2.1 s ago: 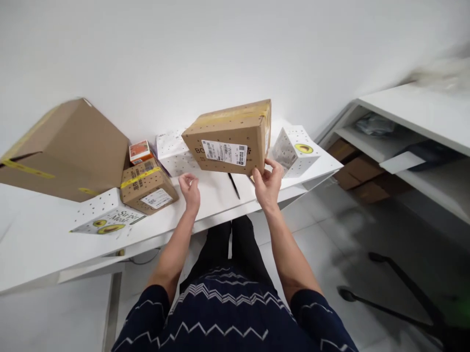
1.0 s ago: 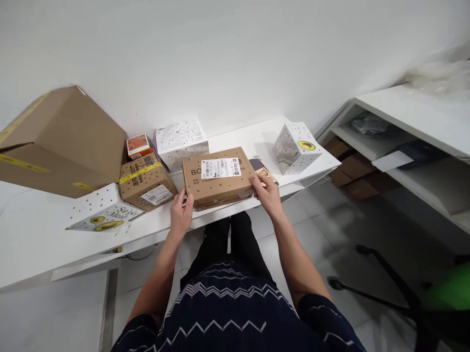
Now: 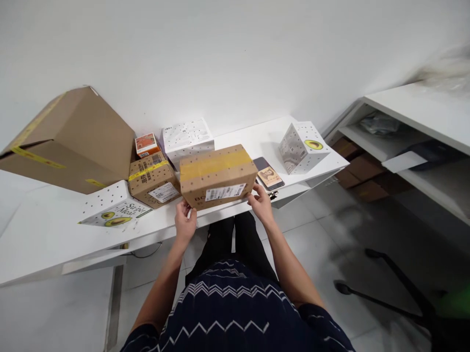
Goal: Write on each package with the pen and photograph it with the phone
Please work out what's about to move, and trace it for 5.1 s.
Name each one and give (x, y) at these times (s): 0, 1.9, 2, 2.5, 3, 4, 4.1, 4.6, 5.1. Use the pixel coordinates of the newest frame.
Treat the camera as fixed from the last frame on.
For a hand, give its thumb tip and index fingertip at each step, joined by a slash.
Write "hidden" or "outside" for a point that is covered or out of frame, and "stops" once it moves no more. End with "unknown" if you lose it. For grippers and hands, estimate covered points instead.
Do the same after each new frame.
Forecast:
brown BOPP cardboard box with wide yellow tape: (217, 177) (213, 180) (213, 180) (213, 180) (212, 181) (208, 179) stops
black pen: hidden (251, 173) (250, 173) (288, 150) (238, 143) (232, 148) (233, 148) (255, 161) hidden
left hand: (196, 207)/(188, 200) (208, 202)/(205, 193) (208, 202)/(205, 193) (211, 199)/(207, 193) (218, 176)/(217, 177) stops
right hand: (247, 193)/(247, 186) (253, 180)/(251, 179) (253, 181)/(251, 180) (274, 149)/(272, 151) (225, 149)/(227, 149) (221, 153)/(221, 156) (221, 152)/(221, 156) (250, 168)/(251, 173) (256, 174)/(262, 171)

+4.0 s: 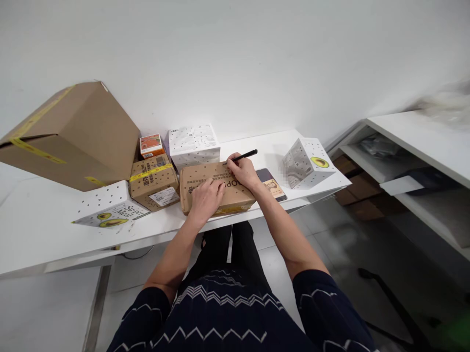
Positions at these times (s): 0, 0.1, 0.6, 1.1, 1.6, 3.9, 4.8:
black pen: (240, 157) (241, 157) (261, 172) hidden hidden hidden hidden
smartphone with picture on its case: (270, 185) (270, 185) (270, 185) (269, 184) (269, 185) (245, 187) (270, 182)
left hand: (223, 185)/(221, 186) (223, 185)/(222, 186) (223, 185)/(221, 187) (224, 185)/(221, 188) (232, 196)/(230, 197) (227, 197)/(227, 193) (198, 197)/(199, 199)
right hand: (229, 161)/(228, 164) (228, 160)/(228, 164) (254, 178)/(255, 183) (260, 184)/(266, 182) (263, 186)/(273, 178) (263, 179)/(235, 177) (265, 184)/(272, 179)

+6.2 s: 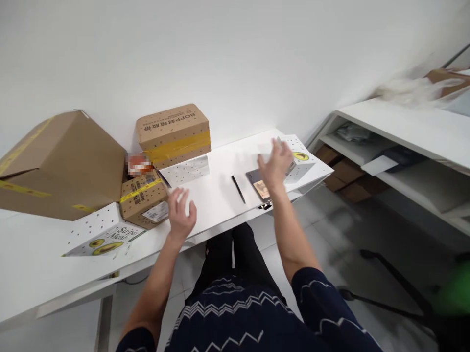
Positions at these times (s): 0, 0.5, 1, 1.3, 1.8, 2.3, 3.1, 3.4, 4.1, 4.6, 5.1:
white Super Meal avocado box: (296, 159) (291, 154) (221, 205) (212, 211) (213, 209) (212, 204) (211, 204) (211, 205) (212, 203) stops
left hand: (192, 202)/(187, 189) (202, 230)/(207, 221) (188, 224)/(185, 211) (195, 226)/(187, 216) (203, 230)/(186, 211) (203, 225)/(188, 207) (193, 222)/(191, 221) (196, 217)/(191, 212) (200, 223)/(191, 209) (199, 223)/(192, 214) (196, 220)/(184, 209)
right hand: (259, 156)/(272, 141) (293, 165)/(315, 151) (242, 194)/(240, 185) (227, 198)/(226, 191) (230, 206)/(230, 181) (231, 201)/(229, 184) (234, 212)/(233, 203) (236, 203)/(232, 203) (230, 206)/(233, 195) (230, 209)/(235, 200) (239, 199)/(237, 194)

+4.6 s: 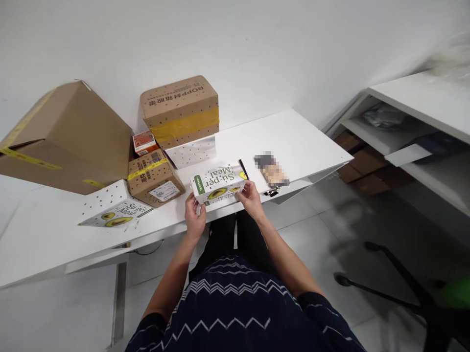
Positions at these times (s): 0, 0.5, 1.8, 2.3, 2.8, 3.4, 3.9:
black pen: (245, 172) (245, 172) (236, 153) (230, 159) (228, 161) (265, 153) (243, 188)
left hand: (203, 204)/(196, 195) (201, 201)/(189, 189) (223, 193)/(225, 180) stops
right hand: (235, 192)/(241, 184) (245, 182)/(243, 177) (224, 154)/(227, 156) (217, 163)/(219, 171) (215, 164)/(218, 171) (255, 149)/(250, 144) (242, 180)/(236, 174)

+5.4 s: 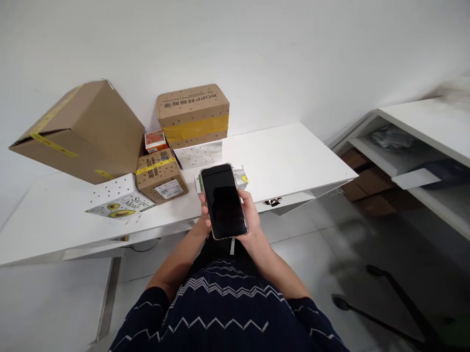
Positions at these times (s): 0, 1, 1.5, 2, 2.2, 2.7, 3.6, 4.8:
smartphone with picture on its case: (223, 201) (220, 200) (246, 190) (264, 178) (262, 179) (266, 181) stops
white Super Meal avocado box: (222, 181) (222, 181) (222, 181) (222, 181) (220, 183) (214, 181) (236, 142) (236, 142)
small brown box with yellow tape and shipping label: (162, 177) (162, 177) (162, 177) (162, 177) (162, 177) (162, 177) (162, 177) (179, 183)
right hand: (236, 189)/(210, 190) (231, 186)/(207, 188) (260, 180)/(235, 177) (260, 181)/(267, 169) (255, 183)/(260, 172) (232, 190)/(231, 168) (235, 147)/(248, 139) (206, 169)/(200, 171)

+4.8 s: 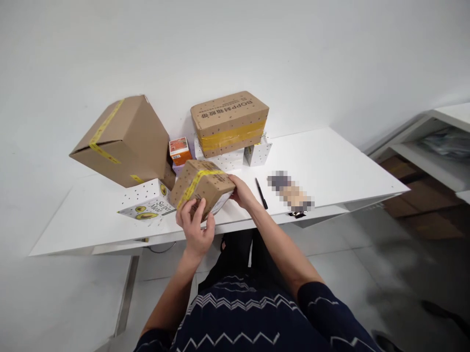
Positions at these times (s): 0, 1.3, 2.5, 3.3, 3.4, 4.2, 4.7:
small brown box with yellow tape and shipping label: (201, 189) (235, 185) (233, 190) (233, 190) (234, 187) stops
left hand: (210, 214)/(205, 200) (221, 210)/(211, 195) (212, 187)/(199, 173) (198, 193)/(210, 189) (203, 189)/(214, 189) (219, 192)/(212, 181) (216, 193)/(214, 183)
right hand: (228, 176)/(222, 178) (256, 202)/(259, 193) (258, 182)/(258, 171) (265, 191)/(251, 185) (261, 190)/(252, 185) outside (261, 192)/(260, 180)

